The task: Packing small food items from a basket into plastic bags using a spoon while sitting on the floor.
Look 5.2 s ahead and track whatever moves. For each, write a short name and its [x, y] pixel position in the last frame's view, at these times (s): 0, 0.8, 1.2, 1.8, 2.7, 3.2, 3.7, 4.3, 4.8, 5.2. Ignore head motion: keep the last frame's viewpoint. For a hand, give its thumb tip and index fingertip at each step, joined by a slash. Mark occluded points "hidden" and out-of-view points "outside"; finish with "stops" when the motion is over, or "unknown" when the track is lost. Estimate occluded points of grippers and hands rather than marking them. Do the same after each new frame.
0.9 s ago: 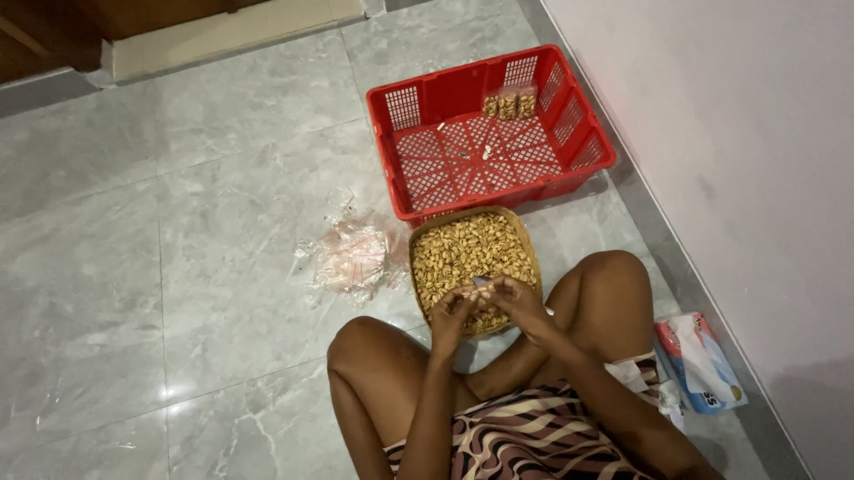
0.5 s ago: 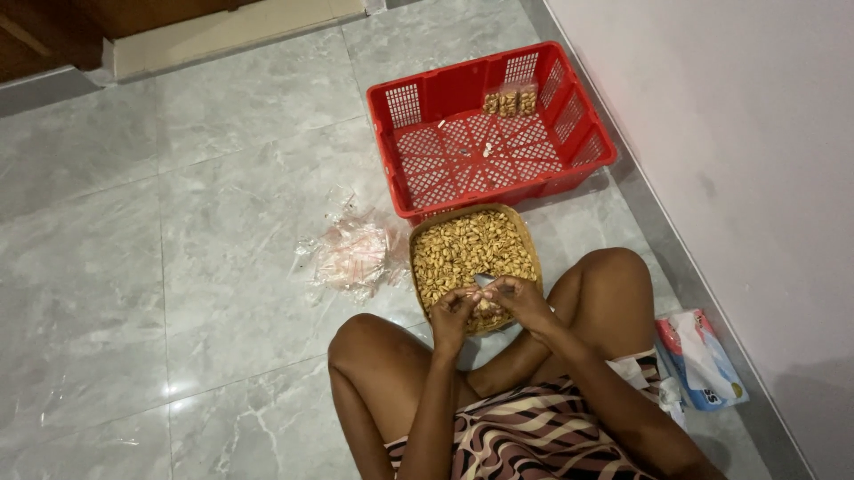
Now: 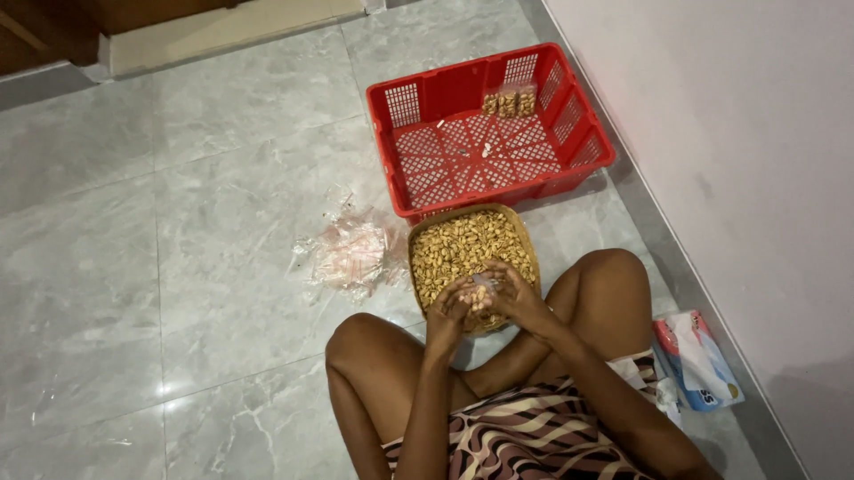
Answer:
right hand: [479, 302]/[484, 272] [485, 287]/[487, 283] [479, 307]/[484, 275] [484, 288]/[488, 288] [490, 290]/[491, 287] [494, 281]/[487, 269] [489, 292]/[490, 287] [495, 279]/[491, 275] [483, 288]/[489, 290] [488, 299]/[480, 289]

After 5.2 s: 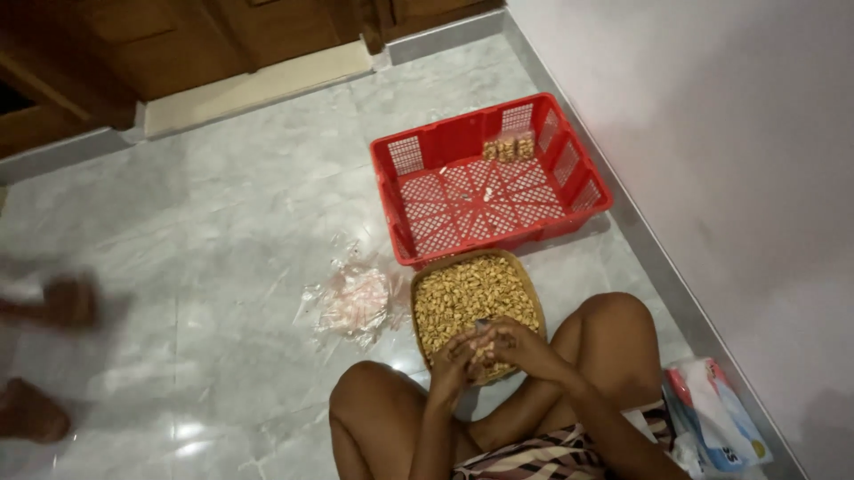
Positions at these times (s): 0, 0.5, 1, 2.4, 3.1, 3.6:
small clear plastic bag of nuts: [483, 349] [485, 350] [480, 354] [472, 336] [469, 336] [472, 330]
left hand: [470, 340]/[477, 329] [482, 343]/[474, 326] [455, 333]/[490, 347] [470, 336]/[461, 319] [448, 321]/[472, 323] [464, 330]/[462, 319]
right hand: [487, 349]/[478, 339] [485, 339]/[485, 333] [492, 338]/[492, 339] [486, 319]/[483, 324] [483, 326]/[480, 328] [481, 313]/[474, 312]

